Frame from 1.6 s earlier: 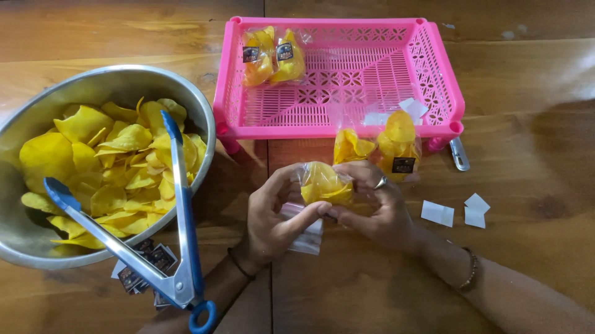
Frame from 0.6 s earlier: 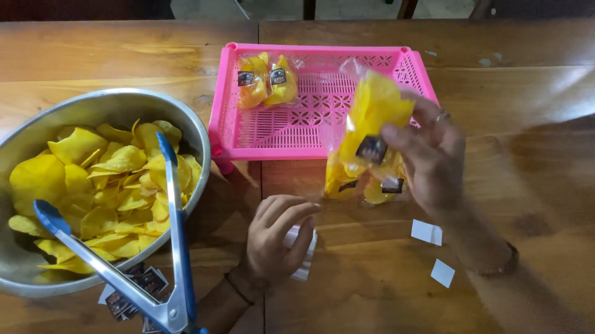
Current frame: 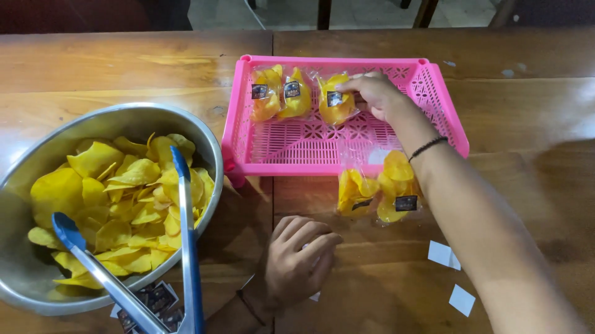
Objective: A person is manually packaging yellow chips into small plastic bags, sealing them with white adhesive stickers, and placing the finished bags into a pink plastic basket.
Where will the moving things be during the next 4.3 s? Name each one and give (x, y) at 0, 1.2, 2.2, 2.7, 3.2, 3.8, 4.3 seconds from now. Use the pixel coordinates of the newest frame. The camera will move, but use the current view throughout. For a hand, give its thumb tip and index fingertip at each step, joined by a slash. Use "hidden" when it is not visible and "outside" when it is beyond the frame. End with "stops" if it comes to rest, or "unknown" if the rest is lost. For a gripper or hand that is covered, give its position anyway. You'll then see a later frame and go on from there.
clear bag of yellow chips with black label: (336, 99) (328, 109) stops
clear bag of yellow chips with black label: (357, 189) (357, 189) (342, 224) (331, 242) (334, 237) (338, 222) (331, 243)
left hand: (327, 243)/(339, 241) (331, 243)/(338, 247) (346, 245)/(308, 189) (344, 255)/(314, 209) (321, 206)/(324, 208) (329, 178)/(307, 187) (322, 186)/(310, 187)
right hand: (336, 90)/(338, 86) (348, 151)/(362, 112) (343, 191)/(345, 183) (337, 216)/(342, 206) (354, 200)/(359, 195) (362, 174)/(365, 167) (380, 175)/(373, 169)

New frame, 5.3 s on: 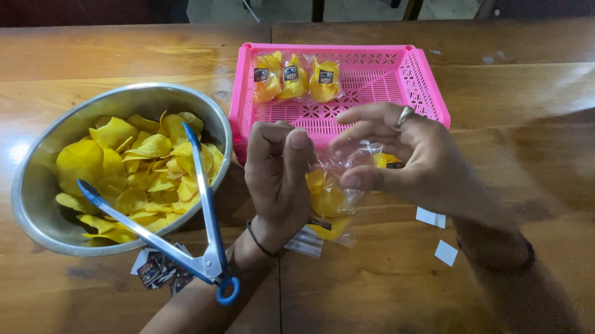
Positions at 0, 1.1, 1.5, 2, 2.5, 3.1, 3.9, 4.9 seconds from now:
clear bag of yellow chips with black label: (329, 199) (357, 178) (334, 187) (341, 187) (353, 181) (348, 185) (344, 167) (351, 157)
left hand: (297, 138)/(297, 149) (340, 142)/(312, 103) (322, 133)/(294, 112) (313, 134)/(297, 113) (310, 133)/(300, 135) (329, 151)/(329, 135) (318, 132)/(327, 118) (320, 141)/(330, 102)
right hand: (345, 184)/(340, 123) (369, 140)/(368, 126) (401, 109)/(402, 47) (375, 136)/(382, 130) (390, 131)/(382, 131) (387, 132)/(377, 131) (380, 123)/(381, 112) (385, 134)/(387, 106)

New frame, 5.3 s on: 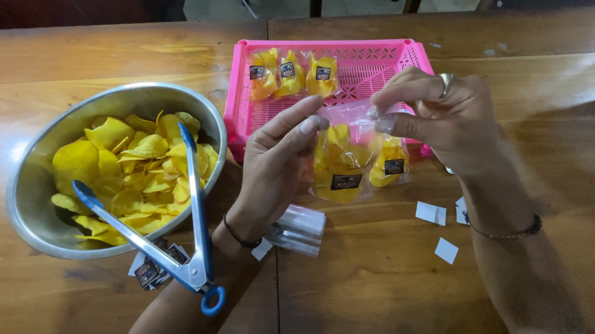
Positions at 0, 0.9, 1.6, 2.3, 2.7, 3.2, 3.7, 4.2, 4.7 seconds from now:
clear bag of yellow chips with black label: (342, 160) (338, 164) (350, 157) (341, 162) (337, 169) (343, 163) (377, 102) (381, 64) (353, 77)
left hand: (310, 129)/(317, 99) (295, 114)/(305, 100) (324, 129)/(323, 115) (317, 125)/(317, 134) (318, 127)/(317, 140) (315, 127)/(320, 120) (420, 289)/(406, 276) (406, 306)/(424, 303) (409, 296)/(425, 298)
right hand: (377, 128)/(380, 105) (365, 111)/(369, 97) (366, 113)/(364, 104) (349, 131)/(340, 105) (339, 177)/(327, 128) (344, 161)/(336, 128) (392, 91)/(385, 63) (387, 53)/(389, 44) (352, 66)/(358, 62)

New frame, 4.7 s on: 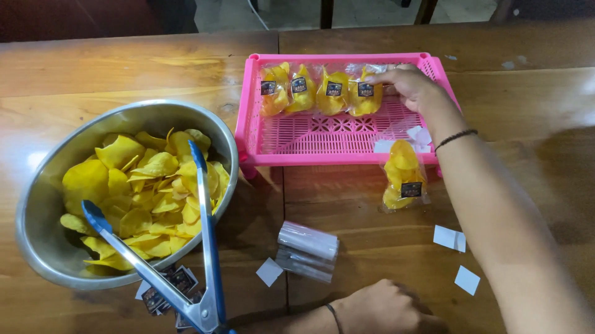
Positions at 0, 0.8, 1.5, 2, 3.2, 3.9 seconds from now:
clear bag of yellow chips with black label: (333, 92) (333, 92) (333, 92) (333, 92) (333, 92) (309, 95)
clear bag of yellow chips with black label: (365, 92) (358, 94) (357, 95) (353, 92) (346, 85) (356, 92)
left hand: (425, 325)/(442, 328) (423, 327)/(435, 328) outside outside/(430, 329) (426, 333)/(434, 329) (415, 319)/(443, 322)
right hand: (365, 82)/(370, 76) (359, 95)/(373, 77) (360, 93)/(368, 78) (359, 88)/(366, 70) (328, 123)/(331, 81) (303, 115)/(310, 94)

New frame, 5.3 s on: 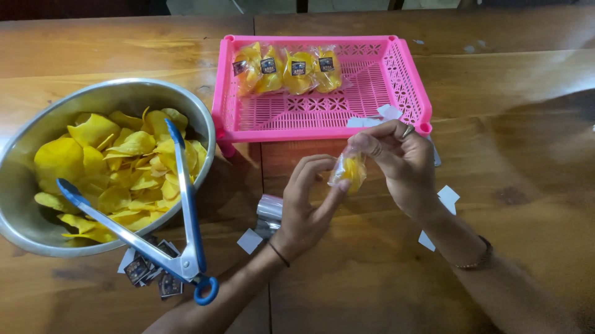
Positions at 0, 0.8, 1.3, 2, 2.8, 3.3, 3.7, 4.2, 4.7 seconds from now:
clear bag of yellow chips with black label: (350, 171) (328, 174) (329, 172) (329, 170) (328, 167) (328, 166) (327, 167) (328, 166) (330, 162)
left hand: (348, 182)/(336, 164) (313, 141)/(319, 141) (316, 142)/(316, 127) (305, 153)/(323, 143) (314, 141)/(320, 134) (317, 140)/(318, 135) (318, 141)/(317, 135) (317, 139)/(313, 131) (317, 137)/(312, 127)
right hand: (355, 133)/(358, 133) (343, 148)/(343, 139) (354, 137)/(350, 131) (373, 140)/(354, 137) (359, 143)/(358, 136) (358, 143)/(358, 134) (356, 141)/(356, 132) (360, 140)/(358, 133) (363, 134)/(359, 130)

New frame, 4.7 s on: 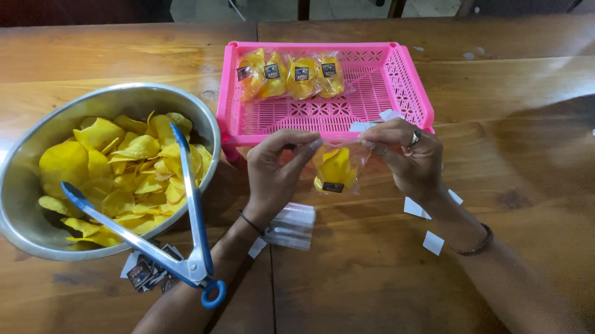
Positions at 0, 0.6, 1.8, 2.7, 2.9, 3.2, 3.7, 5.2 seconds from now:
left hand: (322, 143)/(318, 133) (322, 139)/(324, 127) (326, 152)/(330, 124) (325, 145)/(325, 130) (322, 143)/(322, 130) (323, 141)/(322, 135) (315, 143)/(319, 146) (298, 145)/(308, 142)
right hand: (367, 140)/(364, 136) (370, 139)/(369, 130) (369, 142)/(367, 128) (366, 139)/(366, 133) (366, 139)/(366, 134) (366, 137)/(364, 132) (361, 137)/(356, 138) (331, 180)/(341, 136)

